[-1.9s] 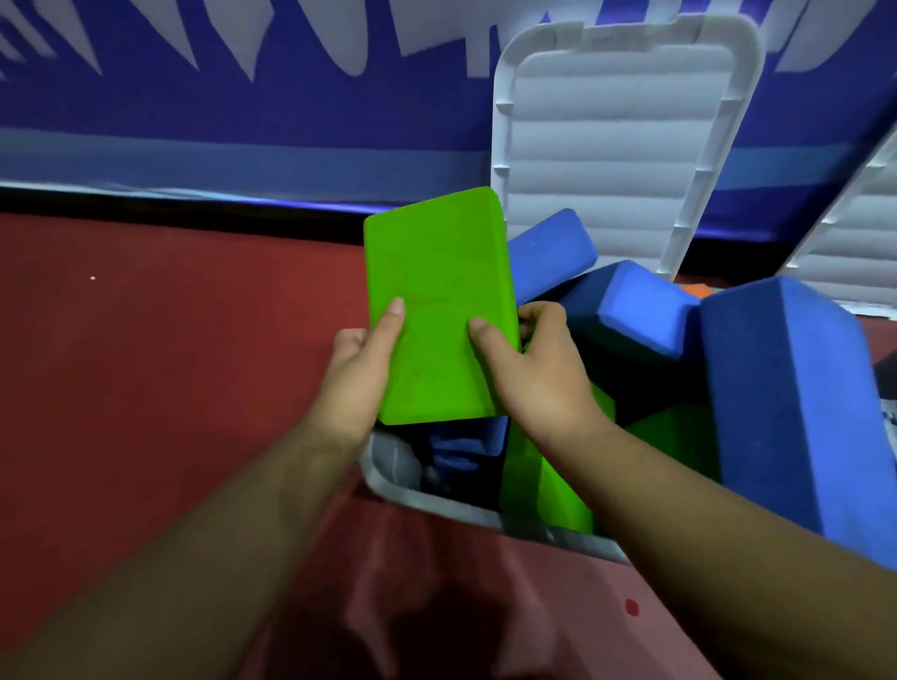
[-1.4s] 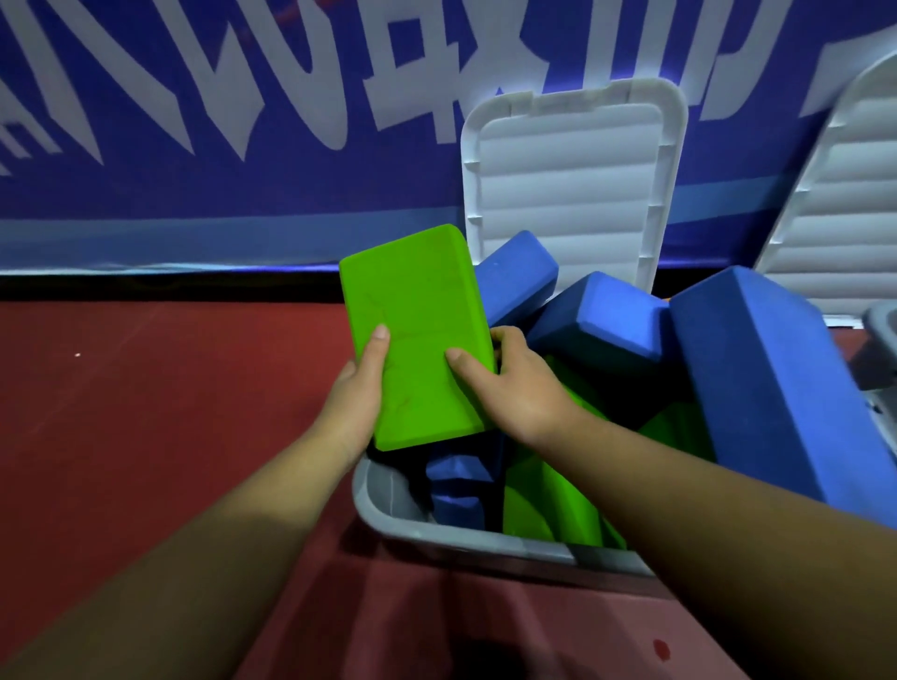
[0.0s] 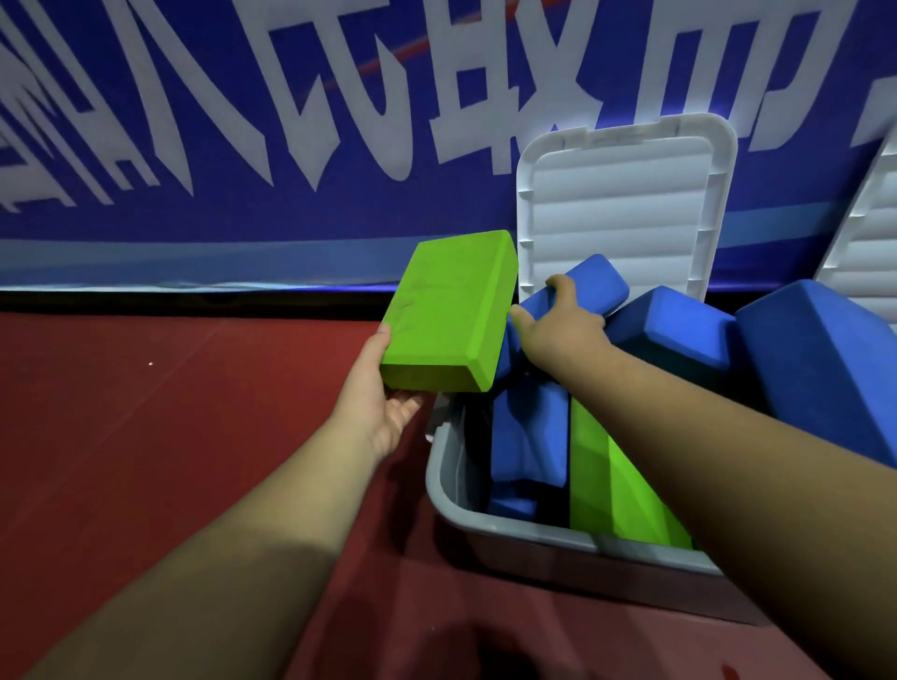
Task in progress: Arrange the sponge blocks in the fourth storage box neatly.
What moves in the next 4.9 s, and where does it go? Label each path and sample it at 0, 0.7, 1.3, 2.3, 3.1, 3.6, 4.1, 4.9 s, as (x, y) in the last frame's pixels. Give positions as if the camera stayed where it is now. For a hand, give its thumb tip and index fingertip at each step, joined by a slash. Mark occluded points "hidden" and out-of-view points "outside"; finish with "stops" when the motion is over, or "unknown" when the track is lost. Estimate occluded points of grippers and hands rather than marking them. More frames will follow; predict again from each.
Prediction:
green sponge block: (451, 311) (436, 306) (464, 285) (462, 286) (484, 298) stops
blue sponge block: (561, 306) (552, 309) (510, 339) (490, 343) stops
blue sponge block: (673, 341) (673, 341) (673, 341) (673, 341) (679, 333) (681, 276) (612, 171) (450, 215)
blue sponge block: (824, 367) (824, 367) (824, 367) (824, 367) (883, 427) outside (862, 204) (734, 110)
left hand: (394, 327)/(407, 337) (379, 323)/(391, 329) (395, 286)/(412, 304) (417, 287)/(412, 309) (685, 369)/(647, 273) (699, 311)/(639, 250) (580, 163)/(521, 213) (396, 226)/(396, 256)
right hand: (518, 307)/(553, 284) (525, 305)/(586, 309) (513, 309)/(550, 321) (524, 343)/(529, 357) (758, 321)/(789, 282) (781, 273)/(852, 236) (824, 134)/outside (771, 45)/(863, 19)

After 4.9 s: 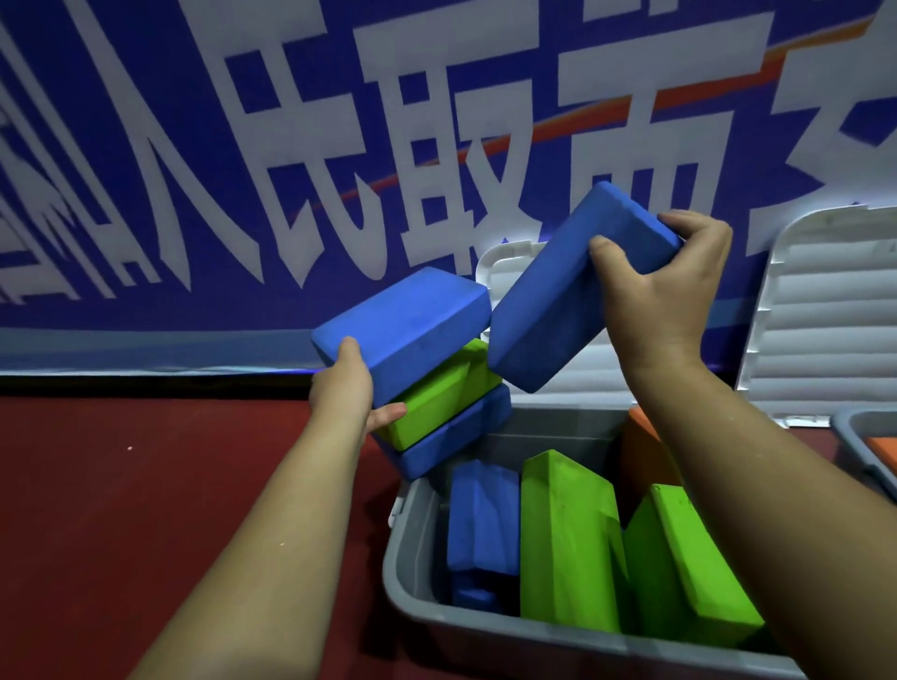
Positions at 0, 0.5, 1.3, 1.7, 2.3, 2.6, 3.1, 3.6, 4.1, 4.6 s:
blue sponge block: (404, 329) (398, 355) (383, 387) (417, 375) (425, 370) stops
blue sponge block: (577, 285) (550, 301) (439, 326) (438, 291) (439, 308) stops
green sponge block: (572, 544) (572, 544) (572, 544) (572, 544) (572, 544) (572, 544) (572, 544) (582, 545) (585, 482) (573, 474)
green sponge block: (687, 568) (687, 568) (687, 568) (687, 568) (687, 568) (687, 568) (687, 568) (719, 584) (727, 590) (729, 589)
left hand: (356, 342)/(359, 363) (362, 358)/(363, 388) (373, 366)/(385, 387) (371, 363)/(383, 388) (389, 434)/(404, 453) (457, 472)/(465, 480) (557, 483)/(555, 491) (590, 520)/(536, 478) (597, 461)/(533, 438) (569, 448)/(507, 408)
right hand: (604, 237)/(664, 221) (618, 240)/(652, 248) (519, 298)/(531, 313) (489, 285)/(520, 290) (482, 355)/(519, 344) (500, 410)/(504, 424) (615, 441)/(632, 454) (658, 499)/(682, 500) (678, 509)/(703, 501) (660, 506)/(695, 497)

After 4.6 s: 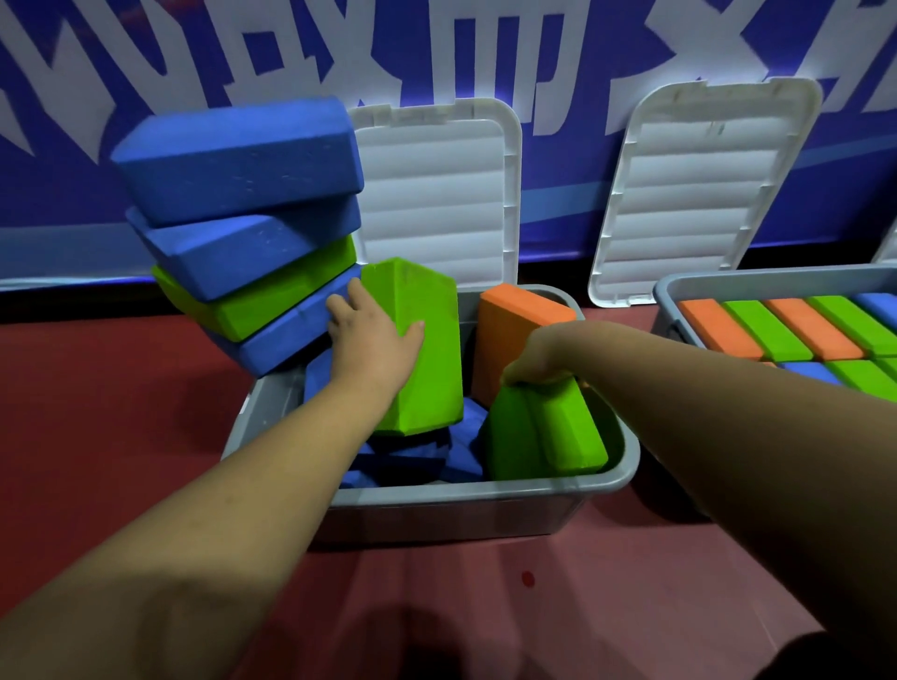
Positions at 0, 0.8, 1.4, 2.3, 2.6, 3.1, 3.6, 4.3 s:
green sponge block: (416, 346) (438, 355) (438, 355) (477, 388) (462, 355) (474, 327) (531, 218) (638, 283)
green sponge block: (547, 428) (557, 418) (514, 422) (484, 408) (475, 404) stops
orange sponge block: (516, 334) (515, 324) (546, 329) (534, 327) (529, 291) (564, 191) (595, 132) (669, 199)
left hand: (420, 325)/(354, 289) (589, 401)/(523, 379) (549, 403)/(511, 361) (478, 317)/(451, 327) (438, 280)/(427, 301) (431, 264)/(420, 287) (463, 169)/(463, 194) (558, 230)/(557, 264)
right hand: (504, 370)/(537, 361) (529, 337)/(563, 326) (517, 308)/(559, 310) (518, 307)/(560, 300) (521, 256)/(559, 256) (621, 150)/(640, 172) (722, 146)/(672, 184) (785, 194)/(749, 225)

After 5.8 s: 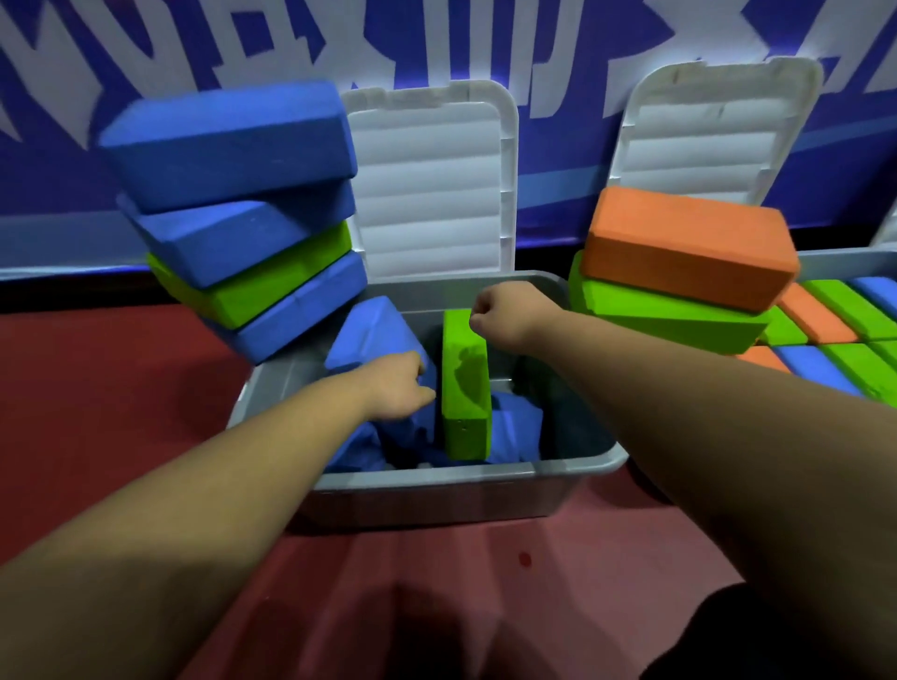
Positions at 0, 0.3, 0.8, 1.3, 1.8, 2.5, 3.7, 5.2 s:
green sponge block: (465, 383) (464, 384) (470, 376) (452, 318) (431, 337) (444, 350) (433, 335) (521, 323)
blue sponge block: (510, 428) (510, 428) (510, 428) (510, 428) (510, 428) (488, 435) (517, 417) (543, 418)
left hand: (428, 390)/(414, 388) (408, 391)/(404, 377) (458, 407)/(433, 367) (445, 334)/(417, 298) (435, 316)/(388, 312) (450, 329)/(400, 326) (448, 313)/(382, 312) (533, 328)/(514, 352)
right hand: (478, 317)/(485, 327) (441, 366)/(476, 359) (440, 343)/(468, 354) (499, 275)/(494, 302) (510, 383)/(520, 401) (499, 426)/(513, 435) (506, 425)/(548, 415) (515, 386)/(562, 329)

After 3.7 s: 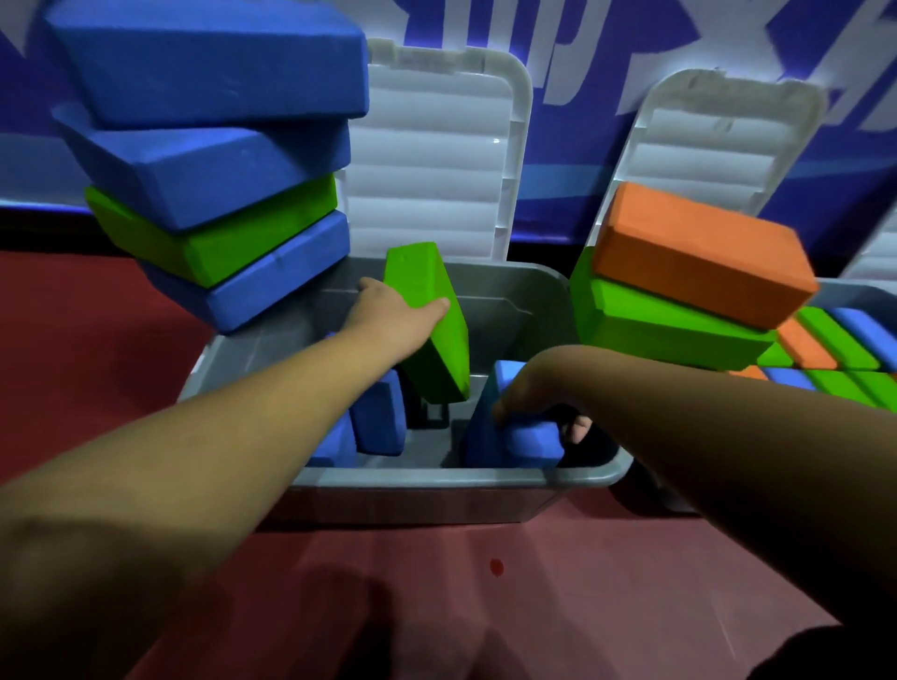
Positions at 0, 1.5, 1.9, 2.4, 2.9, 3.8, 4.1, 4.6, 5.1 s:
green sponge block: (428, 320) (518, 317) (535, 319) (528, 320) (525, 324) (515, 317) stops
blue sponge block: (376, 404) (376, 404) (376, 404) (376, 404) (376, 404) (394, 373) (396, 391) (449, 423) (463, 422)
blue sponge block: (334, 442) (334, 442) (334, 442) (334, 442) (334, 442) (334, 442) (330, 395) (325, 398) (334, 402)
blue sponge block: (513, 418) (547, 421) (537, 418) (541, 417) (538, 419) (531, 430) stops
left hand: (446, 297)/(371, 288) (531, 324)/(505, 347) (518, 339)/(508, 355) (517, 340)/(499, 362) (521, 348)/(504, 370) (372, 361)/(341, 343) (369, 414)/(382, 384) (331, 391)/(321, 392) (377, 391)/(318, 345)
right hand: (497, 425)/(541, 418) (511, 384)/(562, 328) (508, 387)/(559, 310) (511, 381)/(535, 316) (514, 379)/(532, 334) (433, 331)/(448, 351) (375, 349)/(429, 296) (447, 415)/(481, 401) (422, 382)/(467, 375)

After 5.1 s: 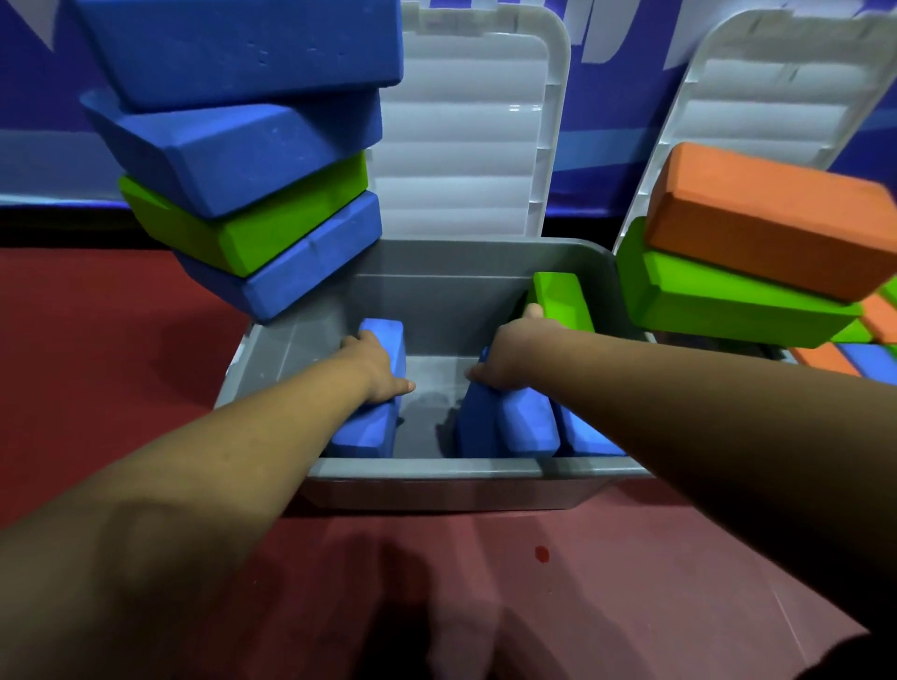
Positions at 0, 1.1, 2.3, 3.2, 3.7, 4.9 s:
green sponge block: (562, 303) (562, 303) (562, 303) (583, 310) (585, 318) (585, 318)
orange sponge block: (774, 222) (774, 222) (774, 222) (817, 213) (755, 215) (517, 294)
blue sponge block: (371, 390) (433, 386) (453, 407) (464, 408) stops
left hand: (415, 378)/(352, 332) (443, 388)/(414, 356) (493, 397)/(428, 390) (598, 291)/(556, 274) (722, 247)/(694, 215) (488, 336)/(505, 329)
right hand: (462, 368)/(507, 359) (444, 358)/(442, 334) (513, 363)/(507, 354) (693, 198)/(683, 206) (867, 220)/(890, 241) (540, 285)/(521, 288)

